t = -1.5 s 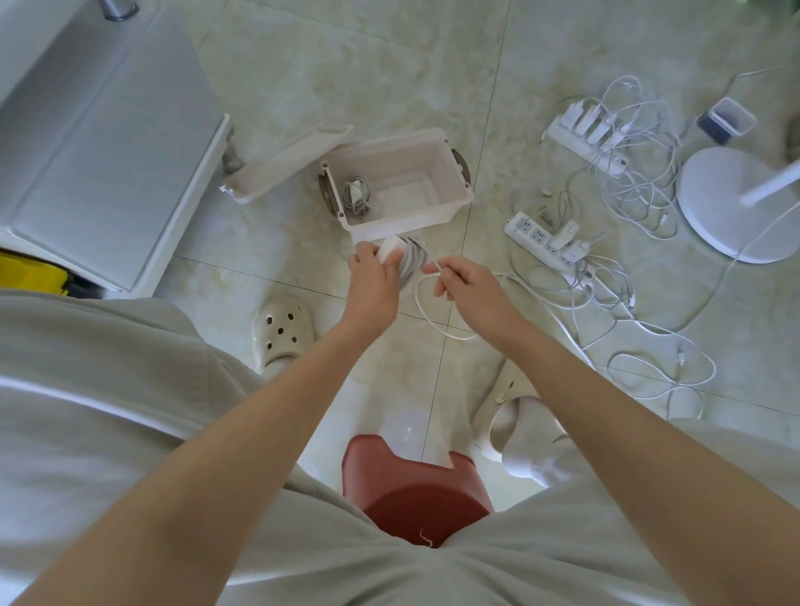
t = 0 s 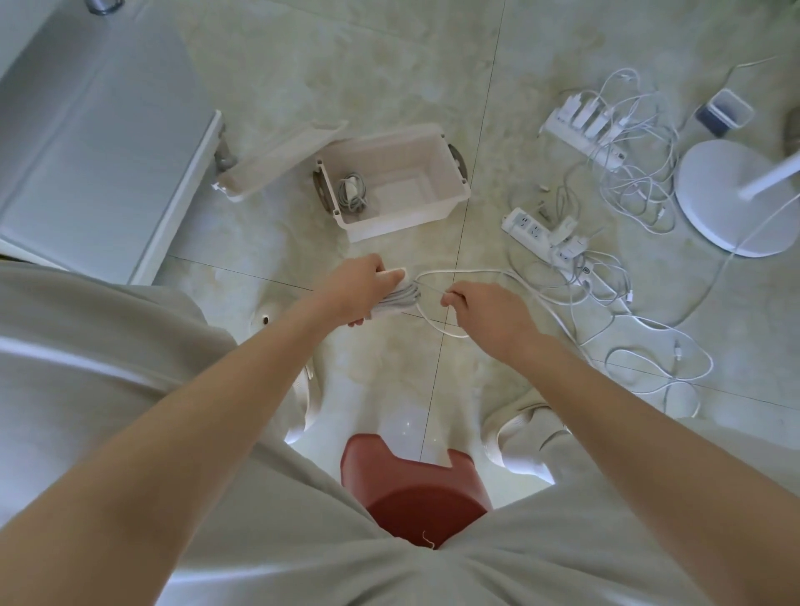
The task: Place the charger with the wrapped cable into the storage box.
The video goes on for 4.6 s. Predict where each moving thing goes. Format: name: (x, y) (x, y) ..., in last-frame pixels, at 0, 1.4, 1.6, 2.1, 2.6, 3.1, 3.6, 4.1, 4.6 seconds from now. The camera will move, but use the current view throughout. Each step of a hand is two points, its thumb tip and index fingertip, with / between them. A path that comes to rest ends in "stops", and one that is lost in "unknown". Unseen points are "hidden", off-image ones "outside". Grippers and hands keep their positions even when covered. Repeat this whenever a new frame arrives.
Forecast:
white charger with cable: (392, 291) (408, 266) (403, 266) (395, 269) (406, 280) (412, 291) (386, 283) (419, 276) (410, 290)
left hand: (397, 270)/(379, 287) (401, 237)/(426, 265) (387, 229)/(423, 262) (389, 232)/(415, 264) (412, 261)/(423, 280) (419, 271)/(427, 290) (388, 262)/(397, 279) (422, 254)/(429, 271) (414, 268)/(427, 289)
right hand: (455, 288)/(443, 302) (442, 301)/(431, 291) (430, 304)/(416, 302) (432, 311)/(420, 312) (418, 309)/(406, 305) (426, 295)/(423, 286) (430, 285)/(424, 287) (441, 312)/(429, 306) (449, 298)/(433, 301)

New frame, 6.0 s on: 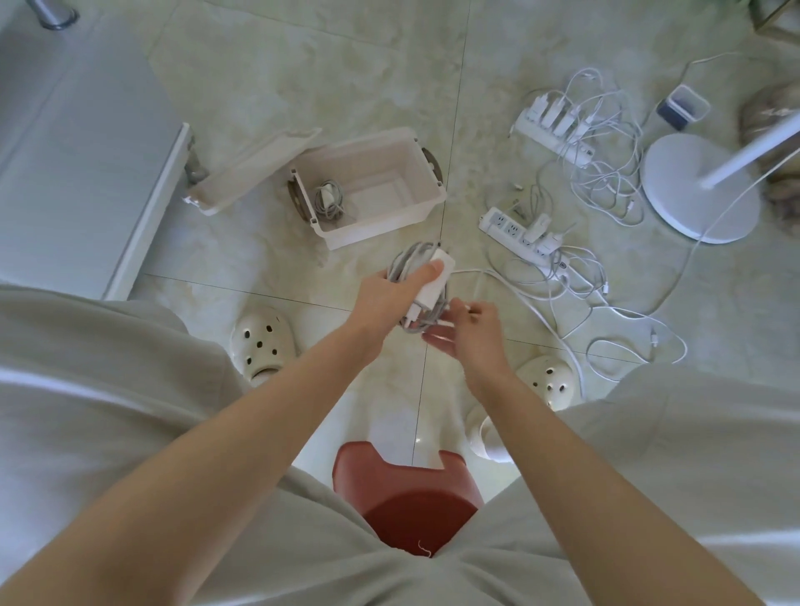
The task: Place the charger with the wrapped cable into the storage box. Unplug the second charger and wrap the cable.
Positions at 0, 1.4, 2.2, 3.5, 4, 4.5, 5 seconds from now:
white charger with cable: (429, 281) (387, 172) (353, 183) stops
white charger with cable: (538, 229) (538, 229) (538, 229) hidden hidden (535, 220) (544, 203)
left hand: (435, 264)/(426, 279) (343, 221)/(346, 205) (341, 224)/(349, 220) (488, 237)/(506, 231) (504, 235)/(514, 216) (505, 233)/(516, 216) (497, 230)/(511, 218)
right hand: (454, 301)/(446, 305) (380, 173)/(397, 172) (351, 184)/(369, 173) (532, 234)/(527, 228) (531, 239)/(530, 240) (540, 225)/(544, 218) (535, 202)/(550, 191)

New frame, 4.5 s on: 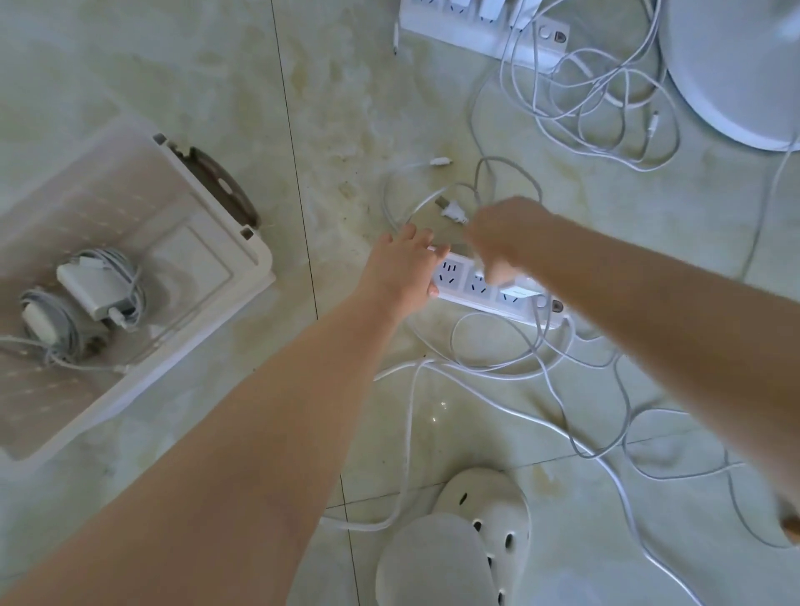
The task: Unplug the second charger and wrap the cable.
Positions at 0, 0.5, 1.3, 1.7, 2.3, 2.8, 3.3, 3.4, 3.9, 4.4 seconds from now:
white charger with cable: (481, 254) (490, 239) (386, 296) outside hidden hidden hidden hidden hidden outside
white power strip: (481, 287) (481, 287) (481, 287) (481, 287) (470, 335) (433, 393) (382, 371) (339, 367) (380, 382) (362, 409)
left hand: (434, 276)/(446, 232) (417, 277)/(437, 240) (363, 252)/(399, 269) outside/(76, 322) unknown
right hand: (494, 260)/(497, 252) (467, 251)/(497, 203) (408, 358)/(396, 260) (383, 515)/(432, 539) outside unknown

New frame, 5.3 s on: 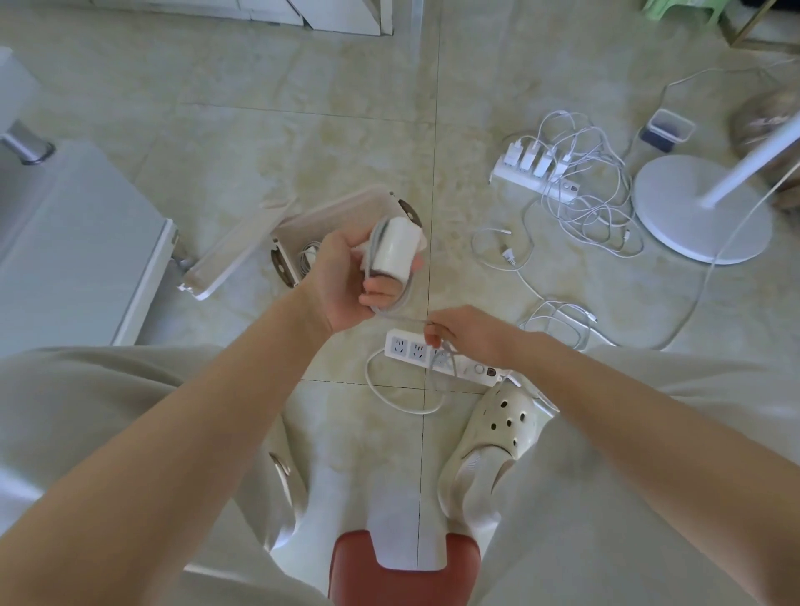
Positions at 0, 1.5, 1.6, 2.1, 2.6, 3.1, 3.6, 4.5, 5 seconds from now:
white charger with cable: (395, 250) (390, 304) (388, 296) (394, 258) (394, 262) (388, 283) (361, 256) (340, 267) (377, 242)
white power strip: (444, 359) (495, 347) (497, 352) (463, 350) (435, 348) (440, 332) (435, 349) (423, 327) (472, 324)
left hand: (391, 227)/(416, 252) (411, 304)/(396, 312) (408, 295)/(395, 302) (375, 240)/(383, 249) (393, 240)/(415, 261) (388, 245)/(402, 285) (361, 220)/(386, 257) (351, 241)/(359, 262) (357, 216)/(400, 233)
right hand: (440, 327)/(436, 346) (424, 298)/(437, 320) (418, 297)/(428, 322) (410, 309)/(399, 327) (445, 317)/(445, 339) (456, 264)/(427, 259) (448, 277)/(452, 294) (394, 275)/(381, 290) (385, 318)/(380, 342)

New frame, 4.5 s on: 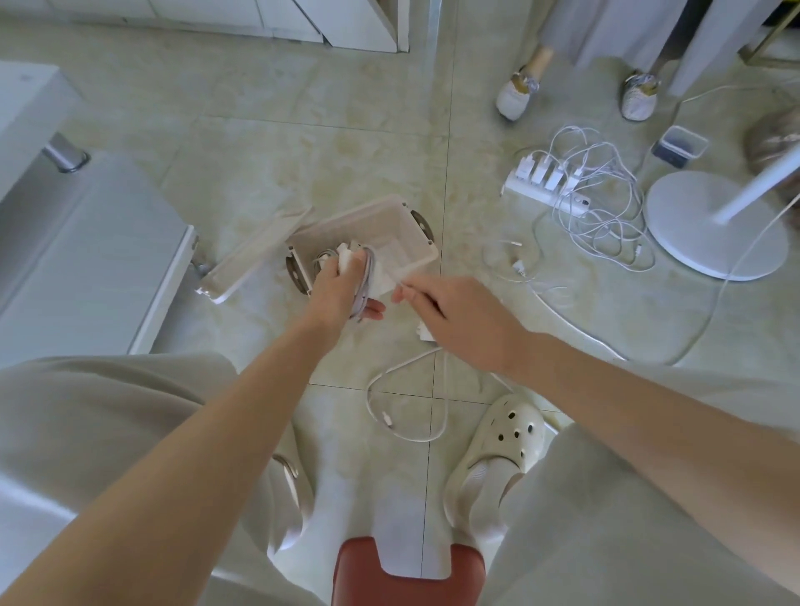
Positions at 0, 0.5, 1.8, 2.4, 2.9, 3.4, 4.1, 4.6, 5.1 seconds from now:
white charger with cable: (355, 274) (391, 251) (369, 332) (371, 337) (383, 321) (381, 307) (380, 307) (378, 311) (365, 310)
white power strip: (434, 334) (481, 332) (468, 338) stops
left hand: (365, 250)/(372, 270) (373, 226)/(413, 242) (361, 306)/(381, 324) (350, 303)/(394, 333) (360, 291)/(406, 328) (349, 292)/(400, 314) (338, 288)/(378, 314) (384, 286)/(391, 304) (359, 290)/(381, 305)
right hand: (406, 283)/(394, 297) (396, 324)/(391, 348) (378, 383)/(367, 389) (370, 396)/(374, 359) (372, 371)/(379, 354) (386, 354)/(381, 341) (389, 347)/(386, 325) (398, 363)/(395, 365) (421, 340)/(411, 335)

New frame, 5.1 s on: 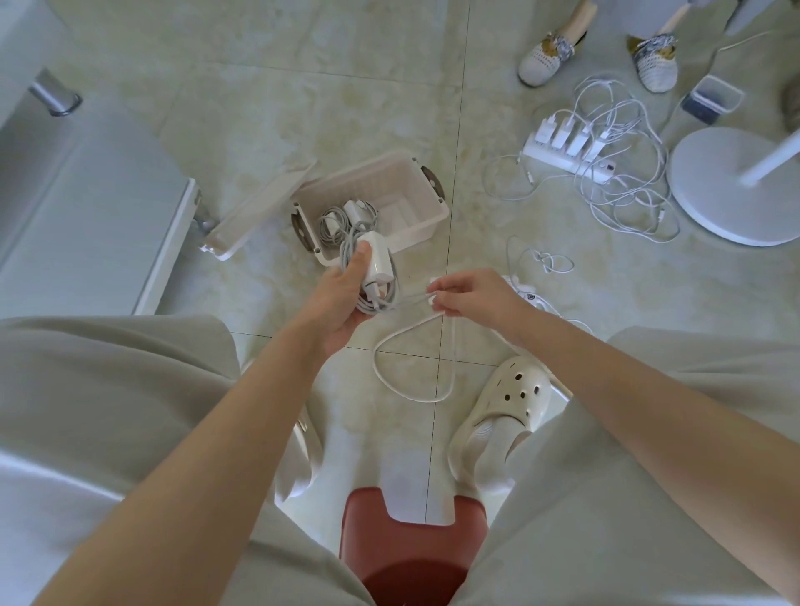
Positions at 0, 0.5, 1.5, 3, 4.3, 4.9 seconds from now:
white charger with cable: (375, 264) (405, 327) (378, 287) (389, 285) (391, 279) (373, 272)
left hand: (370, 241)/(392, 259) (419, 340)/(406, 325) (377, 292)/(384, 289) (397, 256)/(401, 288) (383, 251)/(402, 275) (368, 242)/(394, 272)
right hand: (432, 296)/(422, 291) (441, 321)/(475, 316) (407, 309)/(391, 305) (411, 288)/(392, 304) (468, 298)/(456, 283) (465, 278)/(454, 286)

